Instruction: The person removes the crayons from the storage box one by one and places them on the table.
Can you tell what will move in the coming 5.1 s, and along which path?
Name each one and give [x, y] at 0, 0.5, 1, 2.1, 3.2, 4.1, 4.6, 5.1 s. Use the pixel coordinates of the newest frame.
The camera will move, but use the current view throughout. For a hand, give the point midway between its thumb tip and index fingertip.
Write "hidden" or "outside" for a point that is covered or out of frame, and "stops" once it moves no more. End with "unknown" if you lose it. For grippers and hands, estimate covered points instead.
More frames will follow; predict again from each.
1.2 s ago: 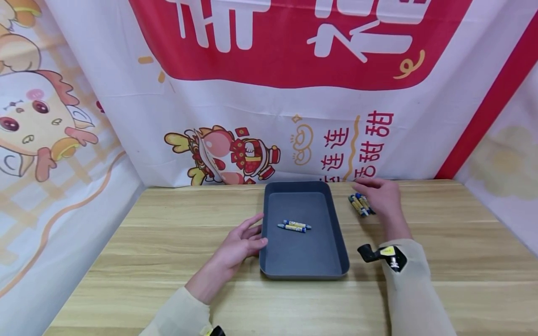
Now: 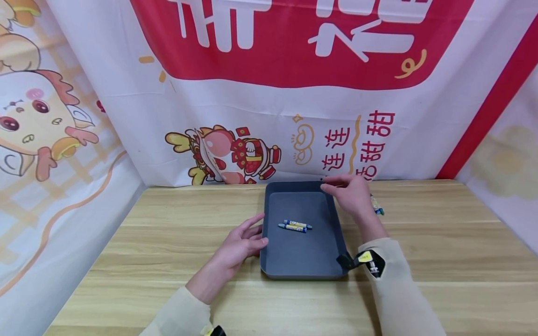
blue crayon with yellow label: [298, 224] [298, 224] [298, 224] [295, 223] [297, 216] [313, 195] [325, 188] [340, 183]
right hand: [319, 181] [305, 187] [293, 199] [289, 219] [291, 214] [308, 193] [321, 185] [335, 180]

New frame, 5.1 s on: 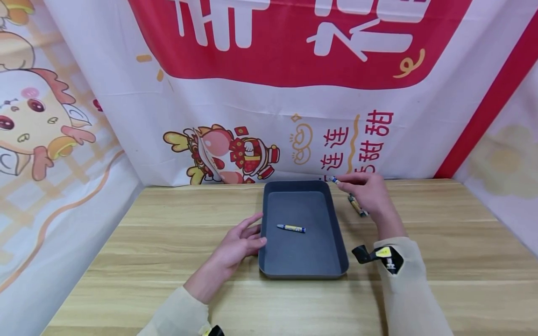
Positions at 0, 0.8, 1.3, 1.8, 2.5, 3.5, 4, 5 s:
blue crayon with yellow label: [339, 183] [361, 181] [373, 184] [378, 188] [378, 198] [378, 201] stops
right hand: [333, 180] [355, 176] [366, 177] [373, 184] [373, 192] [374, 195] [374, 195] [365, 178]

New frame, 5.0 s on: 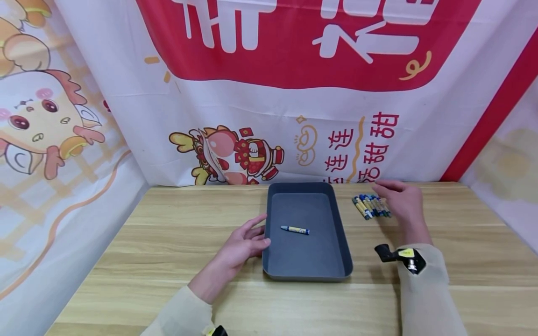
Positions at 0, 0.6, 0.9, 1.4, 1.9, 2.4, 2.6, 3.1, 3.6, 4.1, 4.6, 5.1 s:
gray-blue crayon with yellow label: [295, 230] [295, 230] [295, 230] [295, 230] [295, 230] [295, 230] [295, 230] [294, 229] [294, 229] [295, 220] [309, 205] [336, 192]
right hand: [370, 180] [355, 173] [344, 175] [317, 182] [304, 192] [294, 208] [291, 215] [290, 225] [291, 228] [292, 219] [307, 205] [333, 190]

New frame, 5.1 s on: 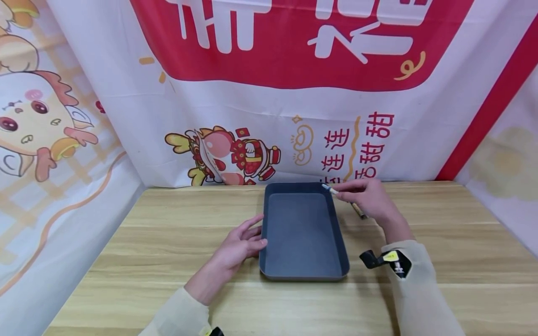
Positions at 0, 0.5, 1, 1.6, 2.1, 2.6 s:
gray-blue crayon with yellow label: [333, 191] [362, 184] [382, 183] [387, 192] [386, 203] hidden
right hand: [330, 190] [355, 181] [376, 178] [382, 188] [382, 198] unknown

